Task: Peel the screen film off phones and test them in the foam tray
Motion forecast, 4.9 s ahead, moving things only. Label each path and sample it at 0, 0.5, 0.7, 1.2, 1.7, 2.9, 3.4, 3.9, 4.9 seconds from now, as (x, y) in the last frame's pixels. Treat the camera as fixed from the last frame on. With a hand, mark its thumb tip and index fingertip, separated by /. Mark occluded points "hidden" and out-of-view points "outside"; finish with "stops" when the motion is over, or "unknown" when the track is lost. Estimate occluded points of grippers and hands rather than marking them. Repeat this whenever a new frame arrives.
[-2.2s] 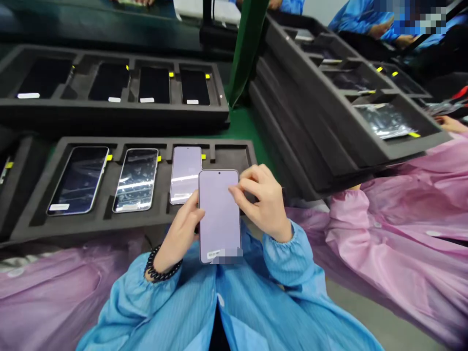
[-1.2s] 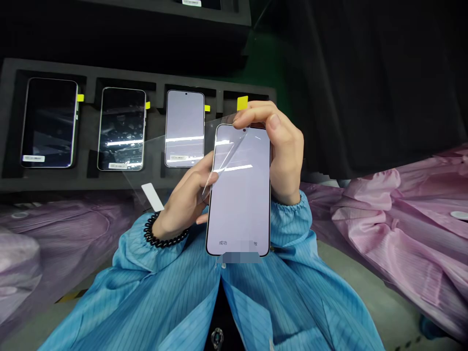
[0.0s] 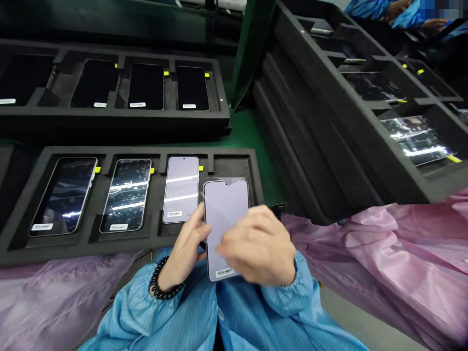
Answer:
smartphone: (227, 226) (224, 231) (218, 212) (237, 190) stops
smartphone: (181, 188) (181, 188) (181, 188) (181, 188) (181, 188) (203, 227) (210, 256) (215, 268) (238, 269)
clear screen film with yellow tab: (225, 229) (219, 216) (218, 212) (237, 190) stops
clear screen film with yellow tab: (181, 188) (181, 188) (181, 188) (181, 188) (181, 188) (203, 227) (211, 281) (213, 293) (201, 260)
left hand: (211, 222)/(211, 199) (206, 225)/(217, 201) (214, 199)/(217, 188) (194, 162)/(194, 171) (173, 158)/(176, 165) (187, 217)/(179, 196) (189, 249)/(186, 218) (188, 263)/(189, 227) (222, 252)/(220, 224)

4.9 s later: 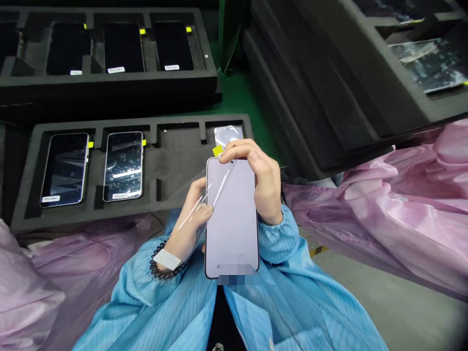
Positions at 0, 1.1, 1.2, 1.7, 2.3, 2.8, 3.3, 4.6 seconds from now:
smartphone: (232, 216) (176, 159) (183, 158) stops
clear screen film with yellow tab: (195, 207) (176, 159) (183, 158) stops
left hand: (215, 201)/(214, 182) (163, 148)/(162, 140) (155, 149)/(155, 137) (171, 216)/(174, 189) (171, 216)/(171, 183) (173, 216)/(175, 185) (171, 217)/(170, 183) (167, 214)/(165, 180)
right hand: (248, 150)/(219, 165) (279, 164)/(260, 164) (274, 170)/(257, 168) (236, 199)/(229, 181) (237, 197)/(230, 179) (238, 194)/(230, 178) (240, 195)/(233, 173) (241, 195)/(236, 170)

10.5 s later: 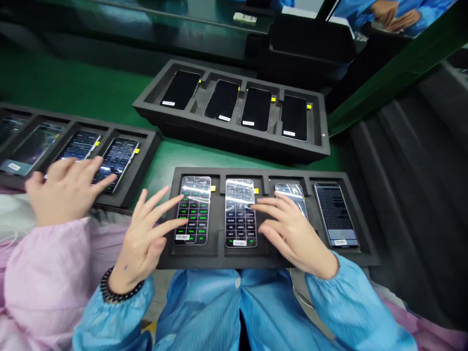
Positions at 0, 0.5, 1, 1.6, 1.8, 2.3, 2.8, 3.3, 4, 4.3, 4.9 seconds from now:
left hand: (162, 238)/(188, 224) (188, 224)/(200, 199) (230, 248)/(236, 216) (220, 238)/(225, 211) (219, 238)/(225, 212) (220, 238)/(226, 212) (223, 237)/(229, 212) (227, 247)/(238, 225) (230, 239)/(231, 203) (226, 238)/(230, 199) (230, 222)/(226, 210)
right hand: (260, 226)/(259, 235) (245, 205)/(241, 190) (263, 207)/(259, 196) (239, 199)/(236, 182) (249, 200)/(247, 183) (244, 215)/(237, 199) (253, 227)/(246, 213) (256, 246)/(247, 233) (254, 263)/(246, 246) (266, 252)/(255, 235) (262, 195)/(256, 185)

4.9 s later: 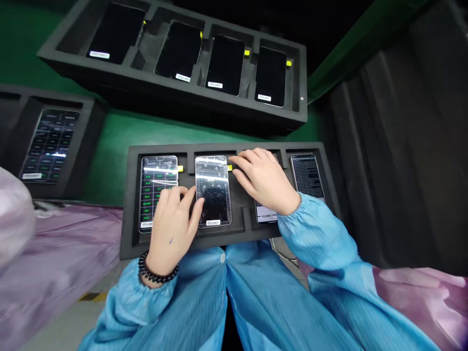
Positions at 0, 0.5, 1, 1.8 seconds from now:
smartphone: (213, 191) (213, 191) (221, 189) (228, 193)
left hand: (200, 202)/(198, 189) (213, 193)/(214, 184) (211, 167)/(222, 168) (211, 143)/(239, 155)
right hand: (235, 169)/(230, 159) (261, 172)/(252, 153) (276, 175)/(270, 156) (242, 165)/(237, 127)

